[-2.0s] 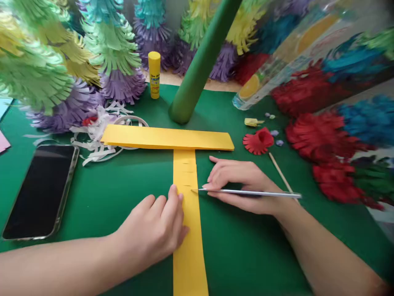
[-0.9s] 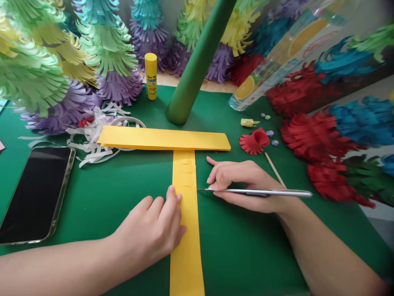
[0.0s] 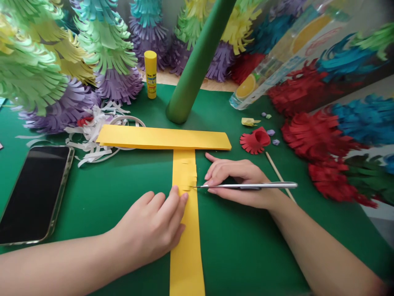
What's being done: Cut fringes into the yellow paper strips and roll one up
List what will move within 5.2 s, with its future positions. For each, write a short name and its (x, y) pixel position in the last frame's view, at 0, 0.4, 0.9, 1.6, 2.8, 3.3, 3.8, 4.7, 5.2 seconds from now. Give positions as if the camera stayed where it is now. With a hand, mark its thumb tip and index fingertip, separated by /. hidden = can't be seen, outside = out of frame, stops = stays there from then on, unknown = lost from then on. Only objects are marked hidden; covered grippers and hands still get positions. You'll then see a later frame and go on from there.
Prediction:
silver craft knife: (245, 186) (241, 188) (234, 190) (231, 188) (229, 192) (232, 194) (238, 192) (250, 188) (251, 184)
left hand: (182, 218)/(186, 196) (182, 218)/(186, 195) (182, 223)/(186, 196) (179, 216)/(181, 194) (174, 216)/(178, 201) (176, 217)/(179, 203) (174, 217)/(178, 204) (173, 217)/(179, 203) (175, 218)/(187, 198)
right hand: (209, 190)/(211, 190) (206, 191)/(206, 190) (202, 192)/(199, 188) (199, 191)/(199, 187) (196, 191)/(196, 192) (198, 192)/(198, 194) (204, 191)/(203, 194) (212, 190)/(214, 194) (215, 189)/(217, 190)

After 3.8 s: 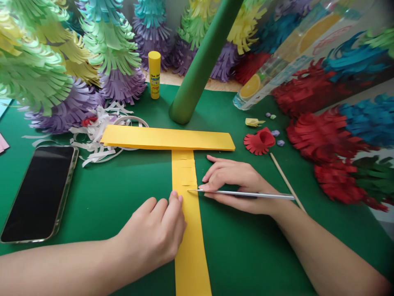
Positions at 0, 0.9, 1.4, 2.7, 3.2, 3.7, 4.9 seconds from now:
silver craft knife: (244, 194) (256, 190) (257, 185) (242, 191) (237, 191) (234, 194) (244, 196)
left hand: (178, 218)/(182, 205) (177, 218)/(183, 204) (178, 218)/(190, 199) (191, 239)/(193, 205) (190, 238)/(190, 211) (189, 234)/(190, 213) (186, 228)/(190, 210)
right hand: (208, 192)/(208, 195) (217, 191)/(218, 195) (220, 190)/(222, 191) (207, 193)/(207, 191) (204, 194)/(203, 192) (202, 196)/(200, 193) (208, 195)/(206, 196)

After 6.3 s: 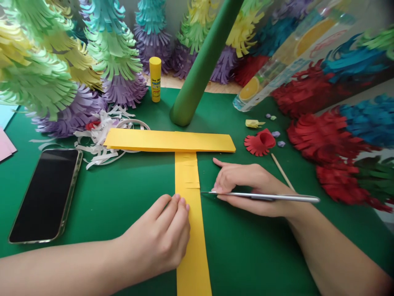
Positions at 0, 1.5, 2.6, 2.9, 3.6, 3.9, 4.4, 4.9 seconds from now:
silver craft knife: (260, 197) (246, 189) (238, 199) (239, 201) (248, 203) (254, 203) (260, 202) (261, 194)
right hand: (221, 196)/(224, 199) (212, 193)/(217, 191) (203, 201)/(203, 199) (204, 202)/(203, 202) (211, 200)/(211, 203) (214, 199)/(213, 202) (220, 199)/(222, 205) (221, 197)/(226, 200)

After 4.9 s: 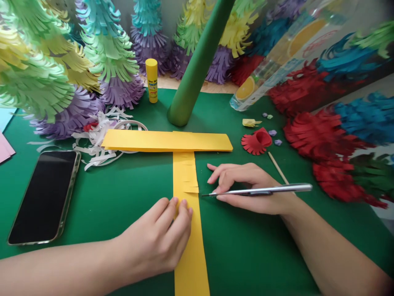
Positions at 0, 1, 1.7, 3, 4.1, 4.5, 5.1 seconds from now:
silver craft knife: (256, 192) (242, 198) (243, 195) (241, 203) (256, 196) (263, 193) (252, 191)
yellow paper strip with fringe cuts: (193, 215) (190, 210) (190, 201) stops
left hand: (181, 230)/(192, 214) (184, 249)/(191, 228) (190, 240)/(194, 213) (185, 234)/(192, 214) stops
right hand: (218, 196)/(223, 198) (207, 198)/(206, 198) (208, 198)/(210, 197) (207, 197)/(205, 201) (218, 195)/(217, 200) (222, 195)/(225, 198) (215, 194)/(217, 194)

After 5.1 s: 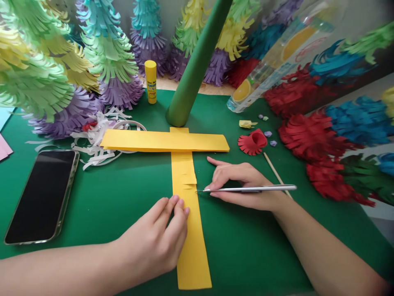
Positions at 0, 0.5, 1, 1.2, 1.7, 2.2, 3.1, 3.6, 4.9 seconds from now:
silver craft knife: (247, 189) (242, 191) (235, 193) (241, 188) (235, 193) (233, 195) (236, 200) (238, 201) (254, 198)
right hand: (212, 193)/(214, 193) (206, 194)/(206, 194) (204, 195)/(202, 193) (208, 193)/(210, 189) (202, 197)/(202, 195) (200, 197)/(200, 196) (202, 197)/(202, 200) (205, 198)/(202, 201) (217, 197)/(220, 203)

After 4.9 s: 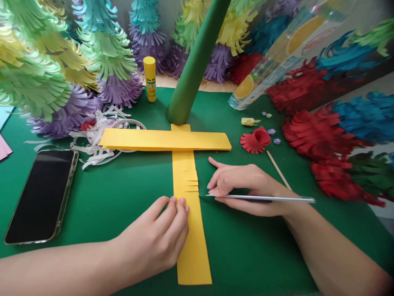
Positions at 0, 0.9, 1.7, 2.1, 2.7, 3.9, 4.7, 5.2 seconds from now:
silver craft knife: (257, 198) (249, 191) (248, 191) (241, 188) (241, 186) (238, 191) (233, 192) (235, 184)
yellow paper strip with fringe cuts: (188, 197) (187, 196) (186, 194) (186, 195) (185, 195) (184, 195) (184, 195) (182, 189)
left hand: (182, 230)/(189, 213) (181, 232)/(193, 214) (181, 232)/(193, 212) (180, 232)/(192, 211) (181, 233)/(192, 209) (180, 232)/(195, 209) (180, 230)/(190, 212) (180, 229)/(184, 203)
right hand: (218, 198)/(222, 203) (213, 194)/(215, 196) (212, 195)/(218, 197) (209, 193)/(216, 195) (210, 195)/(215, 193) (208, 198)/(211, 194) (202, 198)/(204, 194) (205, 190)/(209, 185)

